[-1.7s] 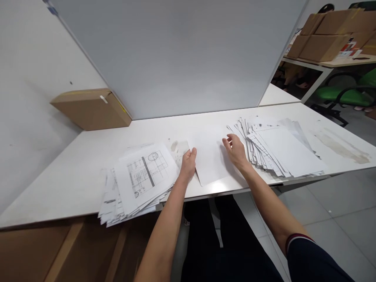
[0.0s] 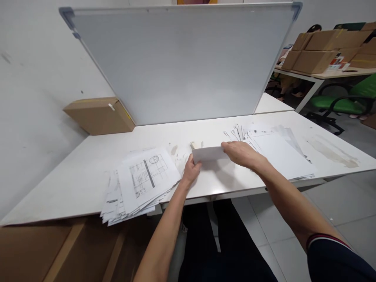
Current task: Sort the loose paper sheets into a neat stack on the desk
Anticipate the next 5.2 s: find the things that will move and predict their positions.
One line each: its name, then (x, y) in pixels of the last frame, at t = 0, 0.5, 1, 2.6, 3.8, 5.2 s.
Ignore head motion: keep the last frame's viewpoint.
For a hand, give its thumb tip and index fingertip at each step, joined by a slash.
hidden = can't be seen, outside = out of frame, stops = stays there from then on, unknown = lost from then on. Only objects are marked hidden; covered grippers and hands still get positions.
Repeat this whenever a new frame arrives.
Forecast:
white paper sheets with printed text: (210, 154) (218, 153) (226, 171) (148, 172) stops
white paper sheets: (282, 155) (282, 155) (282, 155) (282, 155) (263, 150) (204, 149)
left hand: (201, 162)/(200, 154) (191, 155)/(194, 154) (192, 157)/(197, 148) (196, 158)/(199, 150) (196, 158)/(199, 148) (191, 150)/(190, 146)
right hand: (228, 151)/(228, 155) (229, 147)/(230, 151) (231, 164)/(232, 166) unknown

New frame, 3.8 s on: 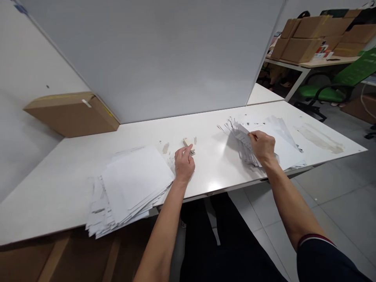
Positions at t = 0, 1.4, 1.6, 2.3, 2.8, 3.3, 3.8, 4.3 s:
white paper sheets: (258, 143) (197, 146) (196, 148) (191, 145) (192, 151) (204, 154) (197, 152) (197, 148)
white paper sheets: hidden (225, 133) (218, 134) (248, 126) (258, 134) (273, 147) stops
left hand: (189, 155)/(192, 145) (183, 148)/(182, 144) (183, 149)/(182, 144) (175, 146)/(178, 145) (174, 146)/(178, 147) (182, 147)/(186, 146) (178, 147)/(181, 147) (178, 146)/(176, 145)
right hand: (250, 134)/(248, 135) (236, 134)/(229, 124) (213, 140)/(214, 141) (270, 116)/(272, 116) (274, 126)/(276, 126) (234, 130)/(233, 131) (213, 138)/(212, 144) (214, 142)/(210, 137)

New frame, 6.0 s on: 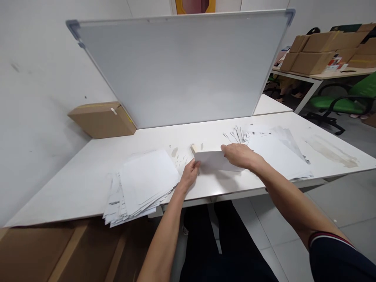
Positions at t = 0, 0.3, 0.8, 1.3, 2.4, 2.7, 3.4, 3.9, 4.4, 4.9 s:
white paper sheets: (214, 160) (214, 158) (223, 174) (222, 167) (221, 170) (225, 161) (155, 173) stops
white paper sheets: (274, 154) (274, 154) (274, 154) (274, 154) (274, 154) (274, 154) (274, 154) (274, 152) (218, 156) (219, 164)
left hand: (200, 162)/(201, 165) (199, 161)/(200, 165) (190, 154)/(194, 150) (191, 161)/(198, 152) (191, 163)/(199, 153) (192, 162)/(199, 152) (194, 158)/(199, 153) (195, 159)/(198, 151) (200, 155)/(203, 152) (206, 159)/(198, 147)
right hand: (230, 154)/(228, 156) (224, 151)/(227, 154) (228, 168)/(230, 170) (227, 163)/(228, 166) (226, 163)/(228, 166) (233, 157)/(236, 159) (177, 158)/(182, 158) (251, 157)/(249, 160) (232, 159)/(226, 158) (261, 158)/(268, 162)

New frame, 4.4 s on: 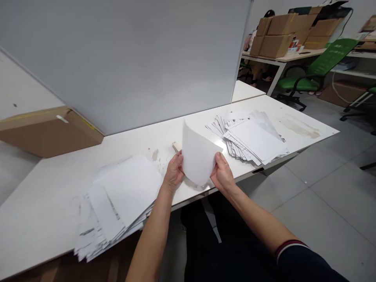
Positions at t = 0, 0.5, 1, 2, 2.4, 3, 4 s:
white paper sheets: (199, 155) (202, 162) (199, 163) (194, 157) (191, 154) (201, 153) hidden
left hand: (182, 155)/(185, 151) (189, 157)/(179, 146) (189, 158)/(188, 155) (182, 154)/(182, 150) (176, 156)/(178, 156) (179, 159)/(169, 149) (176, 161)/(181, 149)
right hand: (216, 152)/(209, 152) (244, 145)/(250, 148) (249, 133)/(247, 137) (208, 151)/(207, 149) (207, 150)/(205, 148) (212, 143)/(209, 145) unknown

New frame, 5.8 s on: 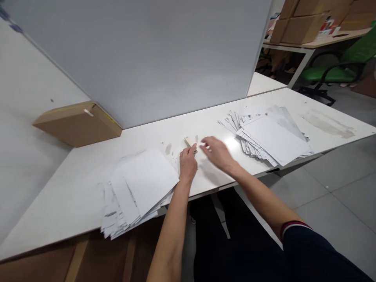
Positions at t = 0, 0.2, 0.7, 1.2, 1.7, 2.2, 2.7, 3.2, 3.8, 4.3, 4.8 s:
white paper sheets: (275, 139) (278, 136) (265, 137) (211, 152) (209, 157) (213, 156) (209, 154) (207, 145) (207, 144) (218, 153) (224, 165)
white paper sheets: hidden hidden hidden hidden (237, 137) (277, 141) stops
left hand: (192, 155)/(196, 145) (191, 155)/(195, 143) (190, 156)/(194, 143) (188, 152)/(199, 152) (193, 149)/(197, 150) (190, 148)/(196, 147) (193, 148)/(195, 147) (191, 150)/(192, 151) (192, 150)/(193, 147) (186, 154)/(184, 149) (187, 153)/(191, 142)
right hand: (202, 144)/(201, 142) (254, 137)/(263, 132) (266, 134)/(265, 138) (231, 137)/(237, 143) (251, 125)/(251, 130) (223, 140)/(228, 146) (219, 144)/(218, 143) (221, 142)/(219, 141) (222, 141)/(219, 137) (235, 147)/(229, 149) (226, 159)/(228, 158)

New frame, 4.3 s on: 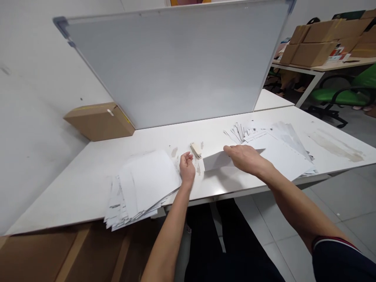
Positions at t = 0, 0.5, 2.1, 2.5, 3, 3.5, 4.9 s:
white paper sheets: (220, 160) (225, 173) (149, 177) stops
white paper sheets: (281, 155) (281, 155) (281, 155) (278, 152) (219, 157) (216, 165) (214, 141)
left hand: (190, 159)/(189, 153) (191, 157)/(196, 148) (194, 160)/(199, 150) (193, 160)/(199, 150) (203, 156)/(205, 154) (204, 154)/(204, 155) (196, 148)/(195, 143)
right hand: (238, 156)/(232, 158) (228, 168)/(230, 167) (212, 151)/(210, 148) (260, 152)/(262, 155) (238, 150)/(234, 159) (256, 147)/(256, 151) (227, 145)/(224, 141)

